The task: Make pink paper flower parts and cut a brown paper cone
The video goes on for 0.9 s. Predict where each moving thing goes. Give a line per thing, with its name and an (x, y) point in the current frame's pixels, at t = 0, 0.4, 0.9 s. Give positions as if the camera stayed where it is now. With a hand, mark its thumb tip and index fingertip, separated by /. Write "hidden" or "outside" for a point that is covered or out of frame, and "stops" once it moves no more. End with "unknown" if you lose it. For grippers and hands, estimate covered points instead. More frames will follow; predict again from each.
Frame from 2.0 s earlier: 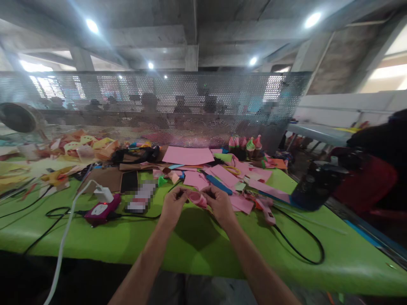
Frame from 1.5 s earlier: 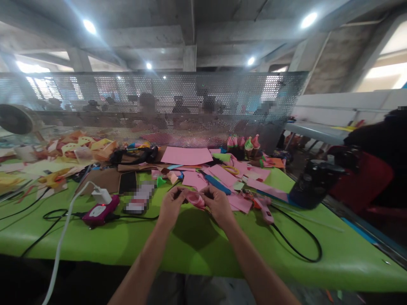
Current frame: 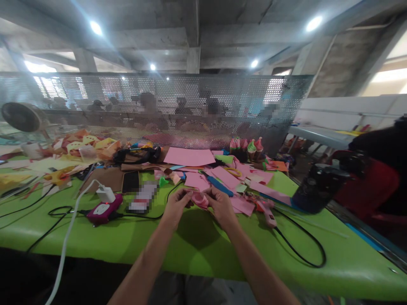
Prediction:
layered pink paper petals: (197, 199) (190, 193) (183, 191)
curled pink paper petal: (203, 202) (205, 194) (209, 194)
left hand: (194, 192)/(195, 193) (187, 189)/(188, 191) (181, 186)/(180, 189)
right hand: (201, 193)/(201, 197) (208, 188)/(205, 191) (213, 190)/(214, 188)

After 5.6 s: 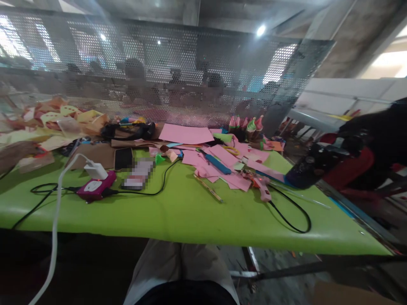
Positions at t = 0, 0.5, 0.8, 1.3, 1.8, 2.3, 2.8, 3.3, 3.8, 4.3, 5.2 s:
layered pink paper petals: hidden (235, 210) (211, 210) (190, 194) (192, 182) (197, 173) (190, 171) (191, 175) stops
pink hot glue gun: (261, 186) (261, 186) (261, 186) (263, 185) (265, 184) (268, 163) (219, 160) (210, 165) stops

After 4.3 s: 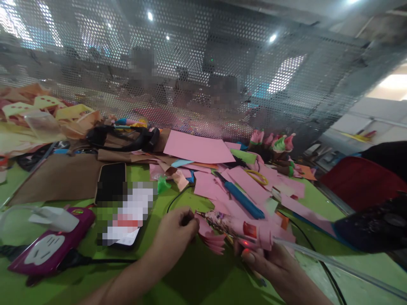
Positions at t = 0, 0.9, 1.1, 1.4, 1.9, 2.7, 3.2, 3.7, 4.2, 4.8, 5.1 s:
layered pink paper petals: (211, 236) (210, 234) (210, 234) (209, 232) (208, 231) (205, 225) (206, 227) (205, 226) (206, 226) (204, 222) (203, 221)
pink hot glue gun: (247, 230) (249, 230) (248, 231) (246, 232) (247, 233) (250, 234) (251, 235) (251, 234) (253, 235) (256, 233) (256, 233)
left hand: (198, 221)/(194, 230) (195, 220)/(193, 229) (196, 219)/(192, 228) (197, 214)/(193, 226) (198, 214)/(192, 226) (196, 210)/(191, 220) (199, 212)/(194, 223) (196, 211)/(192, 222) (198, 210)/(194, 221) stops
right hand: (240, 250)/(235, 253) (240, 248)/(240, 258) (239, 249)/(235, 258) (239, 249)/(230, 249) (240, 250)/(231, 252) (242, 249)/(235, 251) (241, 250)/(231, 246) (243, 249)/(232, 249) (243, 249)/(233, 251) (245, 247)/(239, 252) (246, 246)/(234, 244)

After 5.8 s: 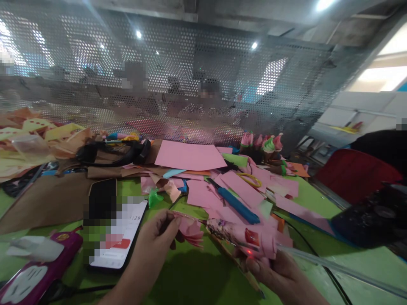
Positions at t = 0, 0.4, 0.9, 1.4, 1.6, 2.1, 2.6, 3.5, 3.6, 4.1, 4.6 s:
layered pink paper petals: (191, 230) (189, 228) (191, 231) (194, 233) (190, 228) (191, 229) (185, 231) (193, 263) (195, 266) (189, 267) (198, 280)
curled pink paper petal: hidden hidden hidden hidden hidden hidden (219, 228) (219, 228) (219, 228) (215, 227) (217, 288)
pink hot glue gun: (248, 238) (248, 237) (247, 238) (245, 240) (246, 237) (246, 237) (278, 238) (299, 257) stops
left hand: (182, 217)/(181, 227) (182, 216)/(181, 226) (184, 218)/(181, 228) (187, 219)/(184, 231) (183, 216)/(180, 228) (184, 217)/(182, 229) (179, 222)/(175, 224) (188, 253)/(185, 257) (189, 256)/(186, 258) (184, 260)/(182, 263) (191, 270)/(190, 269)
right hand: (242, 251)/(232, 254) (242, 251)/(240, 264) (238, 253)/(231, 252) (237, 255)/(233, 261) (238, 254)/(229, 251) (240, 252)/(233, 255) (285, 251)/(271, 264) (281, 268)/(281, 272) (253, 268)/(255, 275) (228, 226)/(227, 227) (233, 285)/(234, 275)

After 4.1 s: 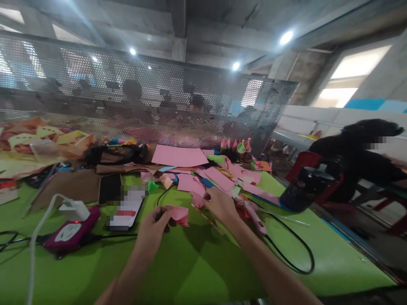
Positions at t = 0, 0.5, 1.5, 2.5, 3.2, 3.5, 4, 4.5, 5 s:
layered pink paper petals: (179, 215) (185, 220) (190, 225) (191, 226) (194, 227) (194, 227) (194, 232) stops
curled pink paper petal: (198, 201) (194, 214) (197, 226) (197, 227) (198, 228) (198, 227) (197, 233) stops
left hand: (176, 209)/(175, 216) (180, 213)/(180, 217) (184, 219)/(186, 224) (184, 222)/(186, 226) (187, 221)/(188, 224) (187, 221)/(188, 223) (188, 222)/(190, 222) (187, 222)/(184, 220) (186, 221)/(184, 221)
right hand: (207, 200)/(207, 201) (202, 210)/(204, 210) (199, 218)/(204, 221) (198, 218)/(204, 221) (199, 219)/(206, 219) (199, 220)/(206, 218) (198, 221)/(197, 224) (198, 222)/(199, 227) (197, 222)/(200, 227)

